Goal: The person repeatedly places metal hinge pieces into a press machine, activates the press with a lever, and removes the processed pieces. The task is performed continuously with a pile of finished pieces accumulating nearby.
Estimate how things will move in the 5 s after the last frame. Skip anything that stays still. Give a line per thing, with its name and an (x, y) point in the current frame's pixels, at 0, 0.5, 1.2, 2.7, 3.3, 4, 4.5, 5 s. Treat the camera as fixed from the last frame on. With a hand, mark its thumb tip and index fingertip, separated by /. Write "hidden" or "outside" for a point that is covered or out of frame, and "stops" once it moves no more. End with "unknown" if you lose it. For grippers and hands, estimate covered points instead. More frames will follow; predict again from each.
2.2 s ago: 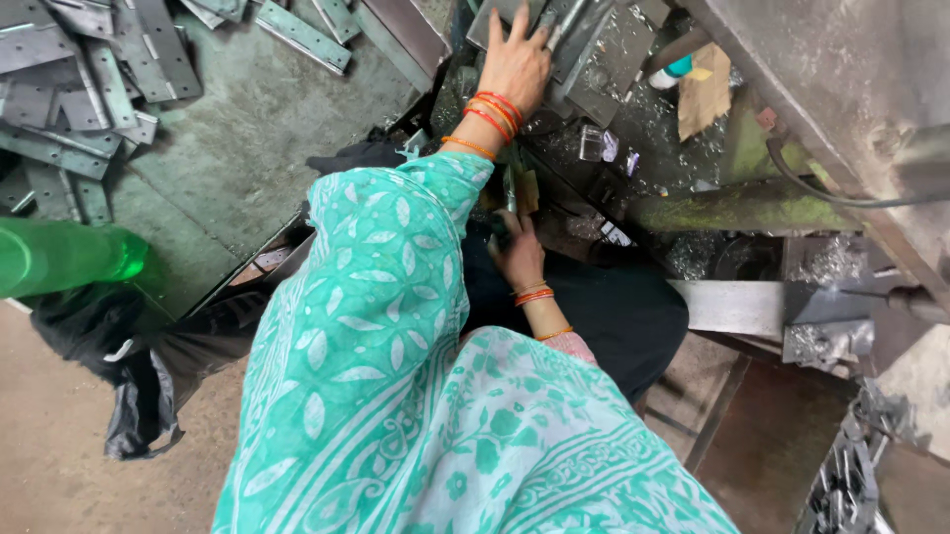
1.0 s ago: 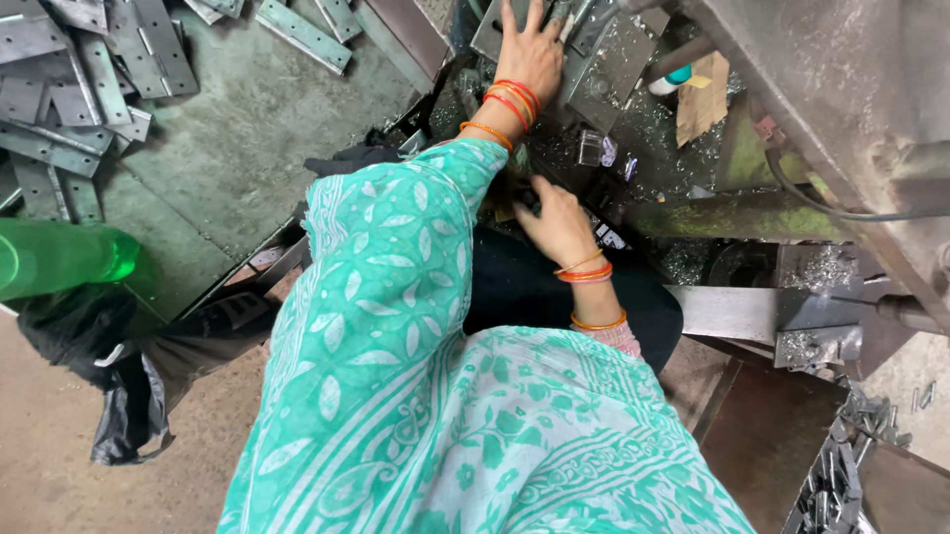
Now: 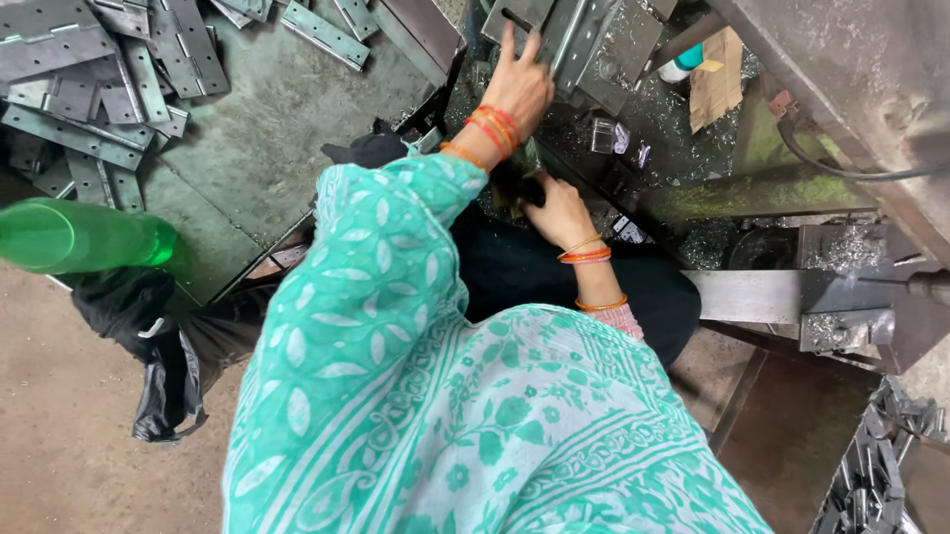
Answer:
press lever with black handle: (530, 185) (539, 181) (540, 178) (519, 183) (531, 178) (525, 179) (532, 154) (516, 127)
steel hinge: (573, 39) (577, 40) (581, 42) (574, 7) outside outside outside hidden
steel hinge: (325, 34) (325, 34) (325, 34) (325, 34) (325, 34) (325, 34) (325, 34) (320, 13)
left hand: (541, 92)/(536, 80) (551, 78)/(568, 50) (537, 17)/outside (570, 39)/outside (571, 15)/outside (579, 17)/(570, 2) (502, 14)/(496, 0) (323, 12)/outside
right hand: (523, 203)/(528, 176) (528, 192)/(543, 165) (591, 87)/(602, 45) (499, 211)/(509, 180) (516, 208)/(528, 170) (508, 206)/(519, 175) (530, 185)/(540, 160) (521, 151)/(530, 131)

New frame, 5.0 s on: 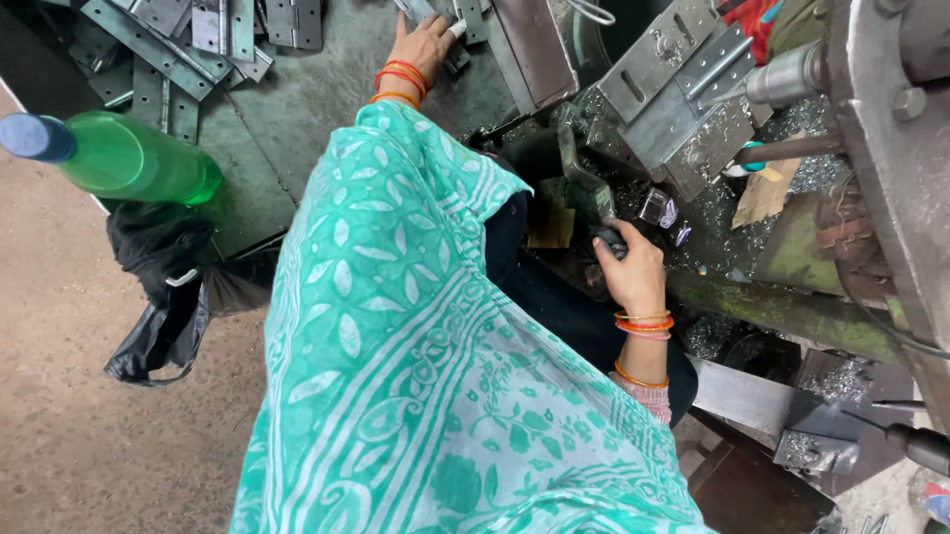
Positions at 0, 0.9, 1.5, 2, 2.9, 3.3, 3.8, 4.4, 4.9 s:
press lever with black handle: (600, 215) (604, 250) (605, 254) (576, 258) (588, 254) (579, 256) (593, 252) (583, 256) (595, 280)
steel hinge: (433, 30) (428, 117) (687, 138) (694, 123) (695, 116) (705, 109) (699, 116) (702, 114) (654, 165)
left hand: (445, 38)/(479, 7) (430, 114)/(409, 72) (613, 198)/(662, 173) (632, 177)/(673, 147) (657, 141)/(654, 131) (675, 125)/(677, 116) (680, 136)/(685, 108) (682, 134)/(678, 113) (613, 187)/(617, 165)
right hand: (597, 239)/(610, 220) (593, 271)/(602, 255) (590, 271)/(604, 254) (549, 284)/(566, 256) (564, 281)/(585, 258) (550, 279)/(574, 253) (580, 272)/(597, 250) (559, 280)/(579, 254) (579, 280)/(623, 236)

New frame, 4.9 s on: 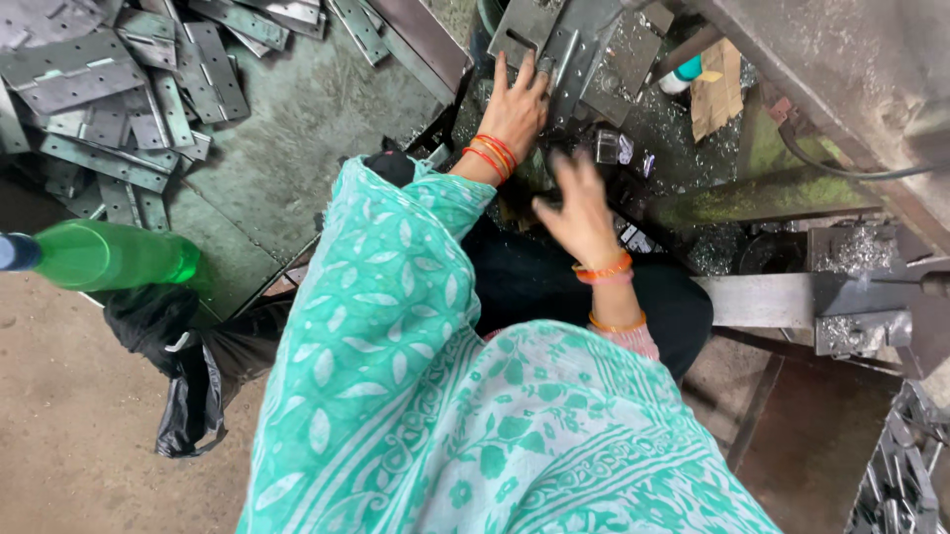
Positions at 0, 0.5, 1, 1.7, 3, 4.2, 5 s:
steel hinge: (567, 71) (550, 79) (549, 77) (590, 107) (575, 47) (589, 27) (598, 0)
left hand: (543, 110)/(540, 88) (517, 105)/(522, 82) (522, 106)/(527, 88) (568, 81)/(568, 75) (556, 90)/(554, 63) (576, 63)/(570, 52) (578, 40)/(571, 21)
right hand: (530, 198)/(552, 141) (653, 324)/(658, 215) (498, 342)/(448, 291) (603, 139)/(624, 114) (521, 225)/(529, 193) (516, 230)/(523, 198) (522, 222)/(529, 189)

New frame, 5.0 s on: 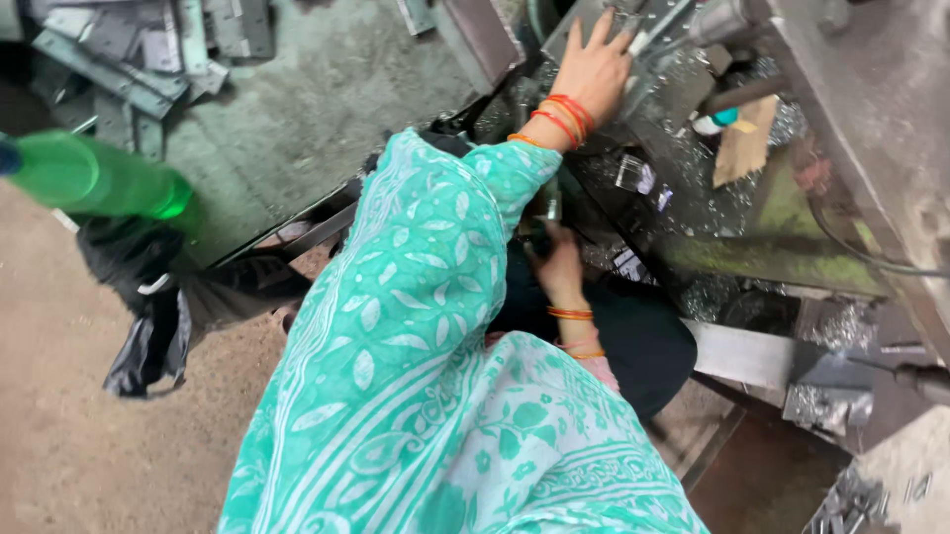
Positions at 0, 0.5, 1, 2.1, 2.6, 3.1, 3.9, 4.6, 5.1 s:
press lever with black handle: (546, 220) (554, 163) (554, 150) (545, 215) (556, 207) (561, 204) (550, 202) (558, 198) (564, 201)
steel hinge: (656, 33) outside hidden hidden hidden hidden hidden hidden hidden
steel hinge: hidden hidden hidden (295, 156) (397, 63) (609, 89) (609, 72) (630, 57) (633, 61)
left hand: (627, 69)/(624, 47) (422, 10)/outside unknown
right hand: (528, 239)/(542, 208) (555, 193)/(567, 172) (555, 180)/(567, 159) (544, 236)/(557, 216) (545, 229)/(557, 208) (543, 223)/(559, 203) (528, 239)/(547, 206) (538, 230)/(551, 206) (549, 228)/(567, 200)

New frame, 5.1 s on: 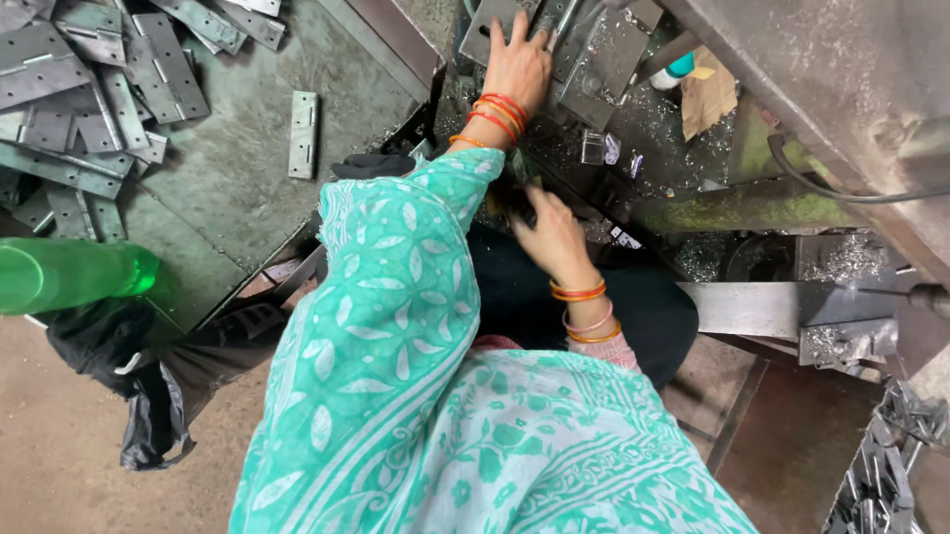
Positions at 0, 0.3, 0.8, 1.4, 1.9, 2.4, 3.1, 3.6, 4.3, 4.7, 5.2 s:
press lever with black handle: (521, 190) (507, 208) (520, 191) (516, 204) (503, 212) (506, 208) (510, 206) (516, 226) (502, 203) (499, 218) (492, 222)
steel hinge: (561, 30) (568, 20) (562, 22) (558, 20) (562, 18) (547, 37) (535, 97) (589, 87) (542, 47) (543, 57) (539, 58)
left hand: (546, 58)/(546, 40) (549, 50)/(550, 41) (556, 44)/(544, 38) (554, 38)/(553, 27) (555, 31)/(553, 26) (526, 89)/(527, 67) (518, 115)/(526, 94) (536, 59)/(537, 33) (512, 95)/(523, 64) (520, 109)/(523, 75) (528, 95)/(532, 58)
right hand: (513, 220)/(527, 188) (491, 239)/(500, 204) (513, 216)/(524, 187) (503, 228)/(516, 195) (479, 238)/(486, 208) (500, 227)/(510, 199) (505, 218)/(516, 193) (584, 123)/(601, 109) (494, 238)/(506, 200) (494, 239)/(504, 208) (473, 244)/(478, 215)

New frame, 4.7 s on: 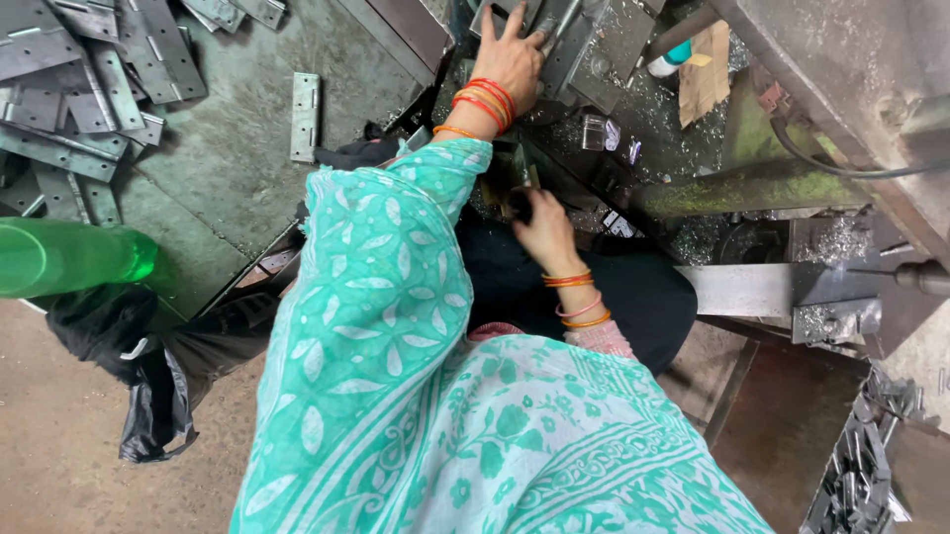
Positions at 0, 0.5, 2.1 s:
left hand: (540, 85)/(543, 51) (550, 70)/(554, 33) (559, 56)/(553, 56)
right hand: (514, 216)/(524, 185) (494, 221)/(500, 191) (499, 223)/(504, 192)

